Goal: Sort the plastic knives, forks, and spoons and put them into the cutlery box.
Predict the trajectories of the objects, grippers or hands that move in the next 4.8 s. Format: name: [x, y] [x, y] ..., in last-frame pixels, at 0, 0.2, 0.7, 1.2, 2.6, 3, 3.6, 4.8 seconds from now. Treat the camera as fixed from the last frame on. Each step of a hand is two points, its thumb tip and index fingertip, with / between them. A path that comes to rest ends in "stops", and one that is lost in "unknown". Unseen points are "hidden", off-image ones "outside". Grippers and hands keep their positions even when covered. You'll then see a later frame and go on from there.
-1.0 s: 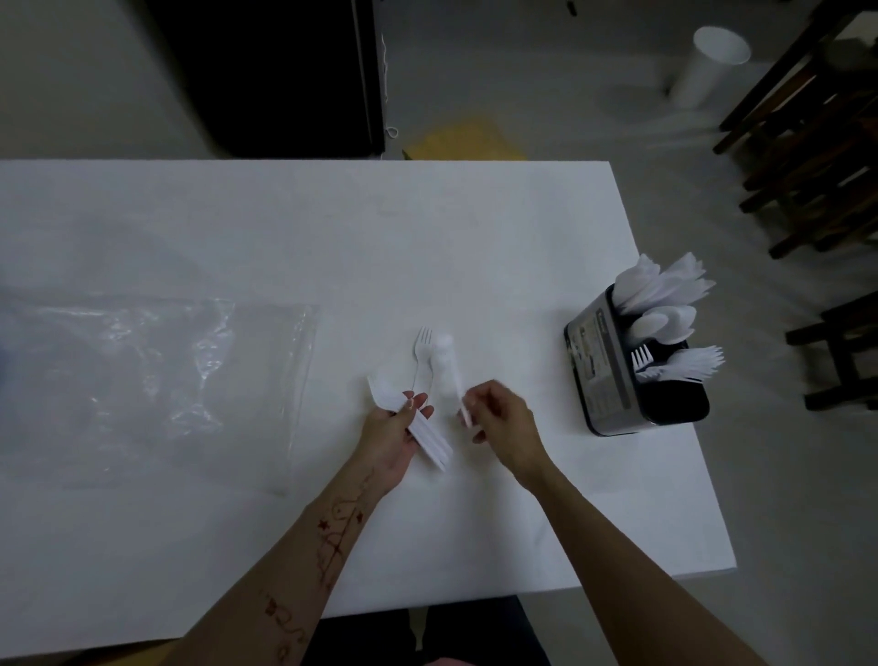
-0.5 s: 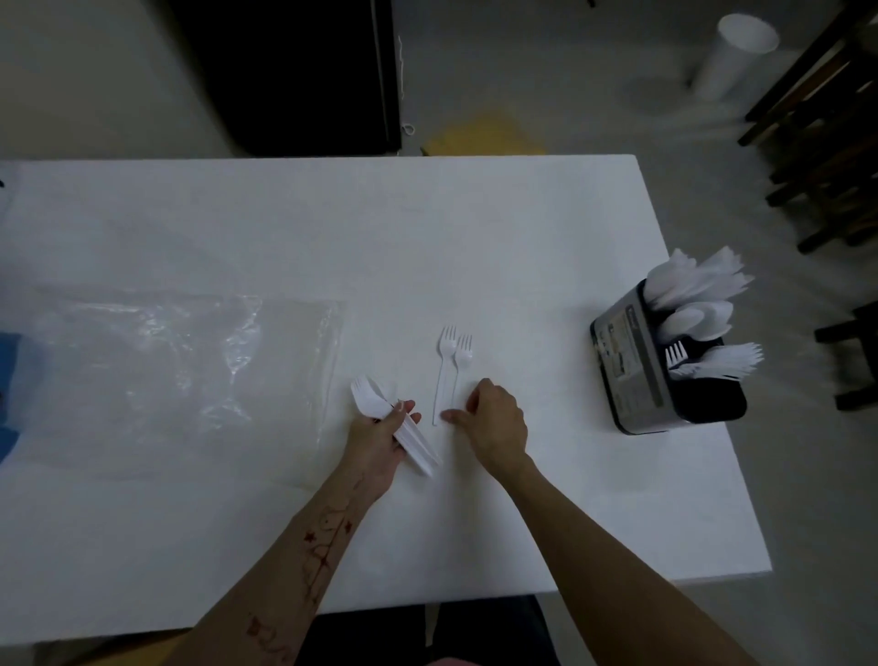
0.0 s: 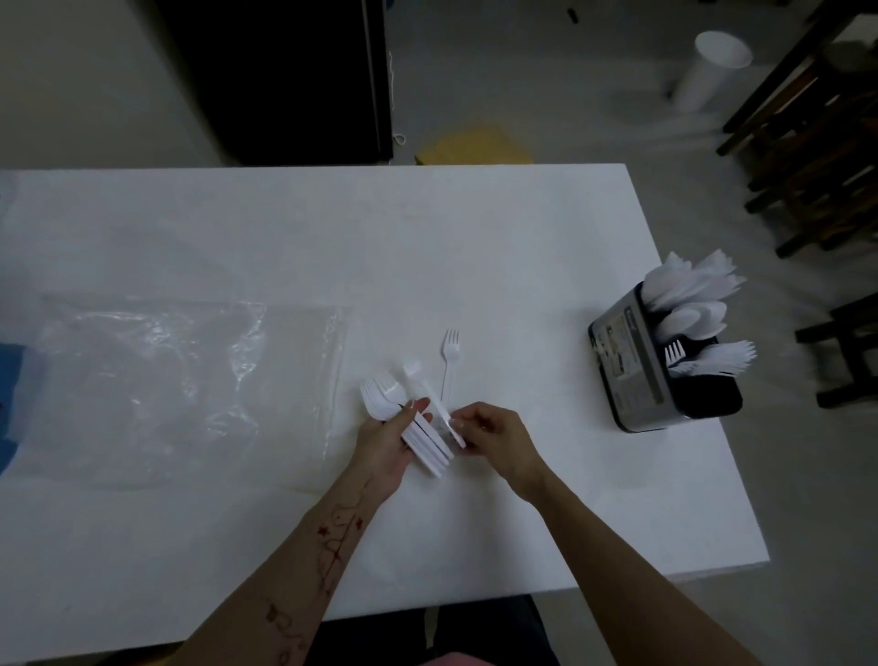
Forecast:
bunch of white plastic forks: [406, 426] [406, 425] [393, 431] [426, 417] [617, 324] [643, 324] hidden hidden
white plastic fork: [434, 401] [424, 418] hidden hidden hidden hidden hidden hidden
black and gray cutlery box: [658, 365] [658, 365] [658, 365] [658, 365] [658, 365] [658, 365] [658, 365] [575, 291]
left hand: [416, 405]/[420, 399] [414, 411]/[418, 397] [406, 416]/[406, 406] [442, 403]/[442, 391] [625, 311]/[622, 300] [653, 317]/[655, 304] [676, 369]/[668, 332] [515, 233]/[541, 231]
right hand: [455, 425]/[450, 426] [446, 435]/[446, 435] [452, 404]/[464, 408] [472, 439]/[480, 446] [684, 381]/[693, 355] [716, 348]/[725, 352] [728, 343]/[733, 296] [615, 318]/[642, 251]

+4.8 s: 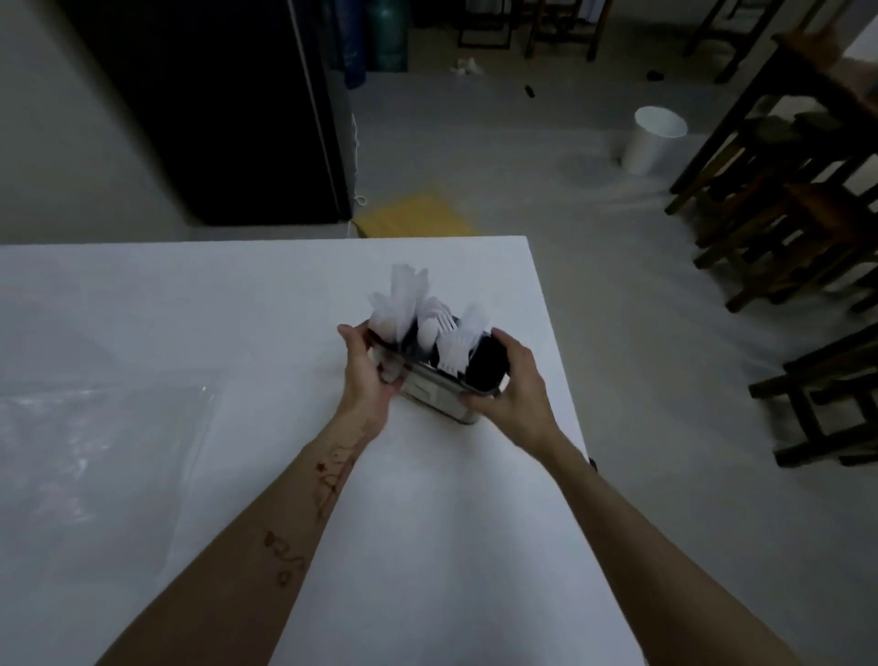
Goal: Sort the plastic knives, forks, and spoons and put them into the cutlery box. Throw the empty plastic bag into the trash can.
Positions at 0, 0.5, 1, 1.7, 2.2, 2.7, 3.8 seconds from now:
black and gray cutlery box: [436, 371] [365, 325] [369, 325] [369, 325] [369, 325] [369, 325] hidden
clear plastic bag: [89, 481] [89, 481] [89, 481] [238, 484] [178, 490] [278, 499] [579, 473]
left hand: [346, 322]/[386, 316] [257, 302]/[299, 296] [126, 449]/[140, 428] [125, 532]/[125, 484] [2, 528]/outside [179, 536]/[169, 509] [588, 472]/[581, 471]
right hand: [461, 402]/[492, 334] [403, 331]/[405, 268] [259, 479]/[268, 458] [260, 494]/[280, 513] [82, 558]/[68, 549] [246, 515]/[260, 490] [611, 497]/[609, 508]

